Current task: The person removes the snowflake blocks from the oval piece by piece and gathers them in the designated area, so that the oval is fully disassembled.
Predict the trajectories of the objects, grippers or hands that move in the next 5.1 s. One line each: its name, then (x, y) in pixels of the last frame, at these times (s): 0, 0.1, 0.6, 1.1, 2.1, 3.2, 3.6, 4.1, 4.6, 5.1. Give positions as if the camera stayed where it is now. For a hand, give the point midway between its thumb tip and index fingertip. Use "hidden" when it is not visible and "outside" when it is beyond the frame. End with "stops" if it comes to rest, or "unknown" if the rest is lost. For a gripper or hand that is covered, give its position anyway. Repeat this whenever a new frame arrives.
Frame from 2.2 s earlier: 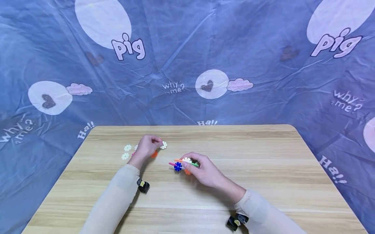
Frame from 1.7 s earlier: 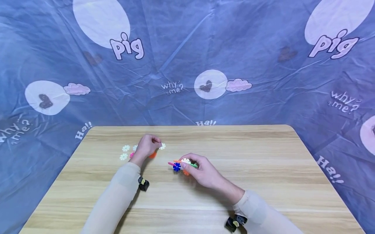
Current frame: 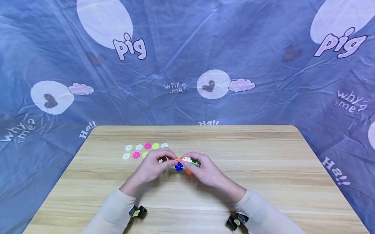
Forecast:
orange snowflake block: (179, 159) (179, 159) (177, 155) (176, 154) (173, 155) (167, 151) (166, 150) stops
green snowflake block: (195, 164) (194, 163) (192, 157) (191, 156) (191, 159) stops
left hand: (181, 163) (180, 162) (178, 158) (181, 158) (181, 158) (168, 151) (166, 151) (164, 153) stops

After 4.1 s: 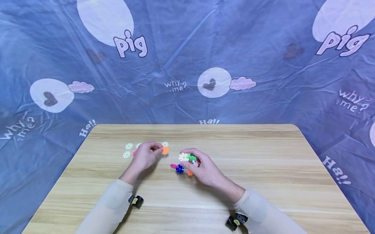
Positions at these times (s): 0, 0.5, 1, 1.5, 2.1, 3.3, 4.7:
white snowflake block: (183, 157) (184, 157) (184, 158) (184, 157) (183, 157) (182, 158) (175, 158)
green snowflake block: (192, 158) (192, 158) (192, 158) (192, 158) (192, 158) (189, 159) (181, 156)
white snowflake block: (195, 162) (195, 162) (195, 163) (195, 163) (195, 163) (194, 164) (186, 158)
left hand: (165, 151) (165, 153) (165, 152) (164, 150) (169, 154) (181, 159) (180, 157)

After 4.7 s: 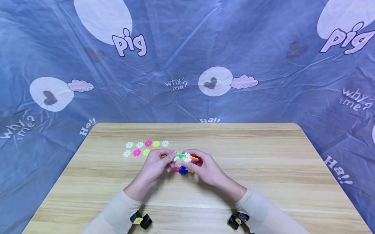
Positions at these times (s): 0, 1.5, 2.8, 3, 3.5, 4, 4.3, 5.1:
white snowflake block: (175, 157) (173, 156) (173, 142) stops
left hand: (180, 157) (175, 155) (174, 142) (175, 142) (177, 142) (176, 141) (174, 144) (178, 157)

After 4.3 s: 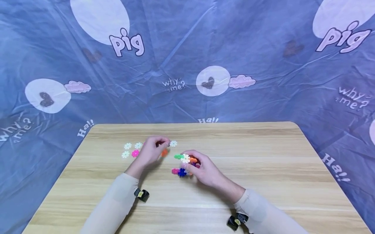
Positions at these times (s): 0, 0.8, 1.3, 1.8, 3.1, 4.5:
green snowflake block: (178, 157) (177, 157) (175, 158) (175, 157) (173, 157) (174, 150)
left hand: (172, 144) (177, 157) (181, 162) (180, 161) (178, 160) (174, 151)

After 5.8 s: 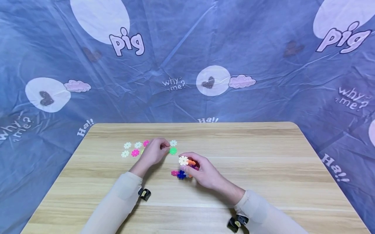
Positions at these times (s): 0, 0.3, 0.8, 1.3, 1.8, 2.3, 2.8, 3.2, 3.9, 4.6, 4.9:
white snowflake block: (183, 161) (183, 160) (184, 159) (182, 160) (176, 157) (176, 156) (174, 159) (172, 159) (166, 158) (152, 160) (147, 158)
orange snowflake block: (192, 162) (191, 162) (192, 161) (190, 162) (183, 158) (182, 157) (180, 158) (178, 159) (180, 157) stops
left hand: (172, 149) (170, 151) (176, 158) (181, 162) (175, 160) (177, 156) (178, 160) (176, 161) (167, 158) (151, 162) (146, 161)

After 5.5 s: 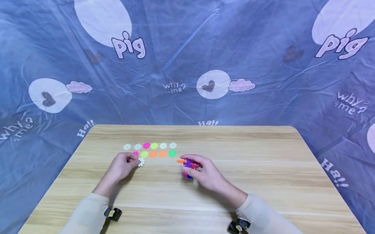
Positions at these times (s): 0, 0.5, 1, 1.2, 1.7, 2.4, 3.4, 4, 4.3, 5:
orange snowflake block: (182, 161) (181, 161) (180, 161) (180, 161) (179, 161) (176, 163) (171, 160) (169, 161) stops
left hand: (140, 164) (138, 165) (144, 164) (149, 162) (160, 161) (174, 165) stops
right hand: (185, 164) (184, 164) (183, 165) (183, 165) (182, 165) (181, 165) (180, 163) (178, 165) stops

